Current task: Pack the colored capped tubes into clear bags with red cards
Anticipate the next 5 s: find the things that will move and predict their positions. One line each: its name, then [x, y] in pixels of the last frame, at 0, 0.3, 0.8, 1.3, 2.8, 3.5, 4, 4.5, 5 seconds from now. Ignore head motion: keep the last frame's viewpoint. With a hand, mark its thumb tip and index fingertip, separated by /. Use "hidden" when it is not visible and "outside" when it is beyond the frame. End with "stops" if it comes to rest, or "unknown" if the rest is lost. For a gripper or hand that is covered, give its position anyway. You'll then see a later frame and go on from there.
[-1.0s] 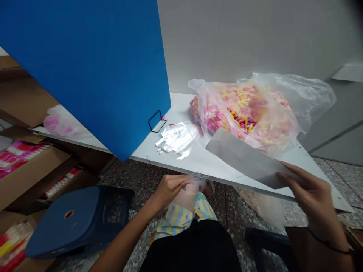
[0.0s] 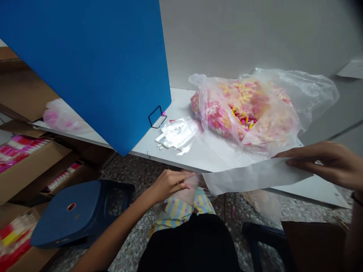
red card with white back: [255, 175] [255, 175] [234, 181] [207, 176] [204, 147] [198, 158] stops
clear plastic bag: [188, 187] [189, 187] [190, 190] [184, 191] [202, 147] [197, 160] stops
yellow-capped tube: hidden hidden hidden hidden hidden hidden hidden [254, 101] [219, 137]
left hand: [189, 187]/[196, 174] [192, 189]/[197, 179] [196, 190]/[198, 180] [194, 178]/[192, 187] [212, 144]/[215, 140] [216, 163]/[217, 158] [220, 170]/[216, 157] [218, 169]/[218, 159] [209, 158]/[203, 149]
right hand: [293, 164]/[278, 159] [290, 164]/[274, 157] [256, 165]/[241, 166] [240, 167]/[229, 170] [240, 148]/[238, 144] [235, 119]/[238, 119] unknown

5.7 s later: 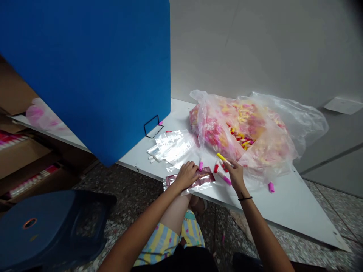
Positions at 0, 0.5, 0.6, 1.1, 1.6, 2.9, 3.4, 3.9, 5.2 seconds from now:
yellow-capped tube: [224, 159] [220, 163] [222, 162] [220, 164] [213, 169] hidden [202, 169] [201, 171] [199, 173]
left hand: [200, 175]/[199, 171] [206, 173]/[212, 174] [208, 173]/[214, 171] [208, 173]/[210, 173] [207, 172]/[209, 172] [202, 164]/[207, 162] [200, 163]/[203, 159] [198, 161]/[200, 157] [203, 178]/[203, 167]
right hand: [224, 161]/[223, 159] [218, 165]/[219, 165] [218, 163]/[222, 163] [216, 165]/[221, 159] [211, 169]/[212, 164] [206, 163]/[204, 162] [205, 162]/[204, 161] [203, 164]/[204, 161] [204, 169]/[204, 163]

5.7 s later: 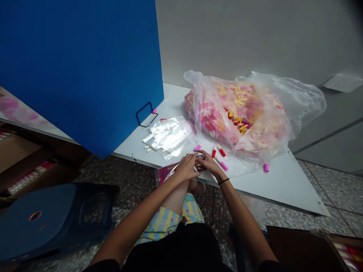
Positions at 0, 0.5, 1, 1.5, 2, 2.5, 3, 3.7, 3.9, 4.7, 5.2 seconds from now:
pink-capped tube: [222, 164] [222, 164] [220, 158] [219, 152] [210, 155] [205, 161] [204, 162] hidden hidden hidden hidden
left hand: [199, 172]/[200, 154] [202, 173]/[200, 155] [203, 177]/[201, 155] [203, 171]/[200, 149] [201, 168]/[198, 149] [203, 178]/[204, 154] [203, 177]/[203, 154] [203, 176]/[203, 152] [203, 176]/[202, 152] stops
right hand: [197, 159]/[196, 152] [200, 165]/[198, 153] [217, 159]/[216, 155] [223, 153]/[222, 148] [209, 157]/[211, 157] [208, 157]/[204, 158] [205, 154]/[203, 158] [201, 157]/[202, 153] [201, 161]/[201, 153] [202, 164]/[201, 159] [215, 151]/[214, 146]

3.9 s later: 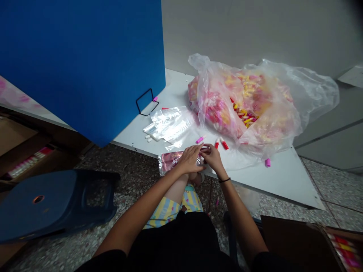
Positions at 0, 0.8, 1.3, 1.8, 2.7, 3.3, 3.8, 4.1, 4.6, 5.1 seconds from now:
red-capped tube: [217, 144] [217, 144] [219, 142] [222, 141] [204, 156] [203, 155] hidden hidden hidden hidden
red-capped tube: [224, 144] [224, 144] [224, 144] [224, 144] [224, 144] [224, 144] [224, 144] [222, 141] [216, 156] [211, 151]
right hand: [202, 153]/[203, 145] [203, 156]/[203, 151] [217, 143]/[217, 139] [220, 144]/[218, 141] [206, 148]/[205, 151] [204, 149]/[203, 146] [205, 155]/[203, 150] [223, 144]/[222, 141] [218, 153]/[212, 149] [209, 150]/[209, 151]

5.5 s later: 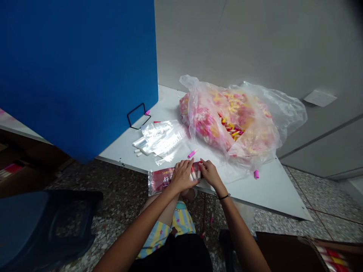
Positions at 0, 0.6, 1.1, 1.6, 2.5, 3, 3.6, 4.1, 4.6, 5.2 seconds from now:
red card with white back: [176, 177] [175, 177] [188, 186] [192, 203] [208, 194] [210, 188] [205, 189] [192, 193] [189, 193] [187, 198]
clear plastic bag: [174, 178] [174, 179] [187, 188] [191, 208] [206, 199] [208, 193] [203, 193] [189, 195] [186, 195] [183, 200]
yellow-capped tube: hidden hidden [192, 177] [192, 200] [198, 204] [199, 195] [195, 196] [185, 191] [179, 195] [178, 197]
pink-capped tube: hidden hidden [194, 174] [194, 195] [206, 193] [206, 189] [198, 191] [190, 189] [184, 193] [183, 197]
red-capped tube: hidden hidden [196, 170] [196, 189] [209, 187] [210, 183] [202, 187] [194, 187] [188, 192] [188, 195]
red-capped tube: [200, 169] [195, 170] [199, 167] [198, 185] [215, 183] [216, 179] [208, 185] [199, 185] [193, 191] [194, 194]
left hand: [198, 181]/[195, 159] [199, 180]/[195, 159] [201, 174]/[198, 161] [191, 171]/[187, 184] [201, 210]/[202, 188] [191, 197]/[193, 198] [186, 190]/[186, 196] [178, 186]/[177, 193] [177, 190]/[179, 183] [176, 190]/[174, 197]
right hand: [201, 163]/[198, 159] [198, 164]/[198, 158] [203, 168]/[201, 170] [209, 182]/[212, 197] [229, 176]/[232, 192] [227, 178]/[225, 191] [216, 184]/[209, 196] [205, 182]/[196, 192] [198, 192]/[191, 200] [198, 198]/[187, 215]

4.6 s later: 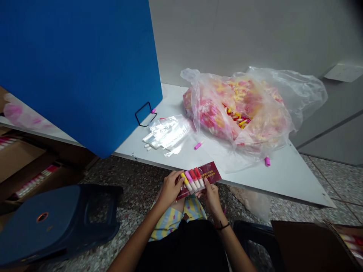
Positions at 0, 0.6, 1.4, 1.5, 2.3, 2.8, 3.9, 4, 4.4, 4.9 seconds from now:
red card with white back: [196, 180] [193, 184] [193, 199] [194, 200] [196, 194] [206, 183] [193, 177] [194, 184] [189, 187] [191, 191]
clear plastic bag: [193, 182] [190, 186] [190, 206] [192, 207] [194, 201] [203, 187] [191, 176] [192, 182] [189, 185] [191, 189]
yellow-capped tube: [187, 182] [185, 184] [189, 202] [190, 204] [190, 207] [195, 192] [181, 169] [184, 167] [189, 167] [195, 172]
pink-capped tube: [191, 180] [190, 183] [193, 197] [194, 199] [193, 201] [199, 188] [185, 171] [186, 171] [189, 171] [194, 177]
red-capped tube: [195, 179] [195, 181] [196, 191] [197, 193] [195, 196] [203, 183] [188, 172] [189, 175] [189, 176] [193, 182]
red-capped tube: [199, 178] [200, 180] [198, 185] [199, 188] [199, 191] [207, 179] [192, 174] [191, 179] [189, 180] [193, 187]
left hand: [184, 177]/[186, 171] [183, 177]/[181, 184] [194, 184]/[194, 187] unknown
right hand: [204, 178]/[198, 187] [204, 183]/[195, 199] [203, 181]/[206, 194] [204, 180]/[208, 194] [206, 183]/[212, 199] [218, 179]/[211, 188] [201, 197]/[199, 199] [209, 195]/[205, 196] [195, 191]/[193, 192] [196, 190]/[191, 187]

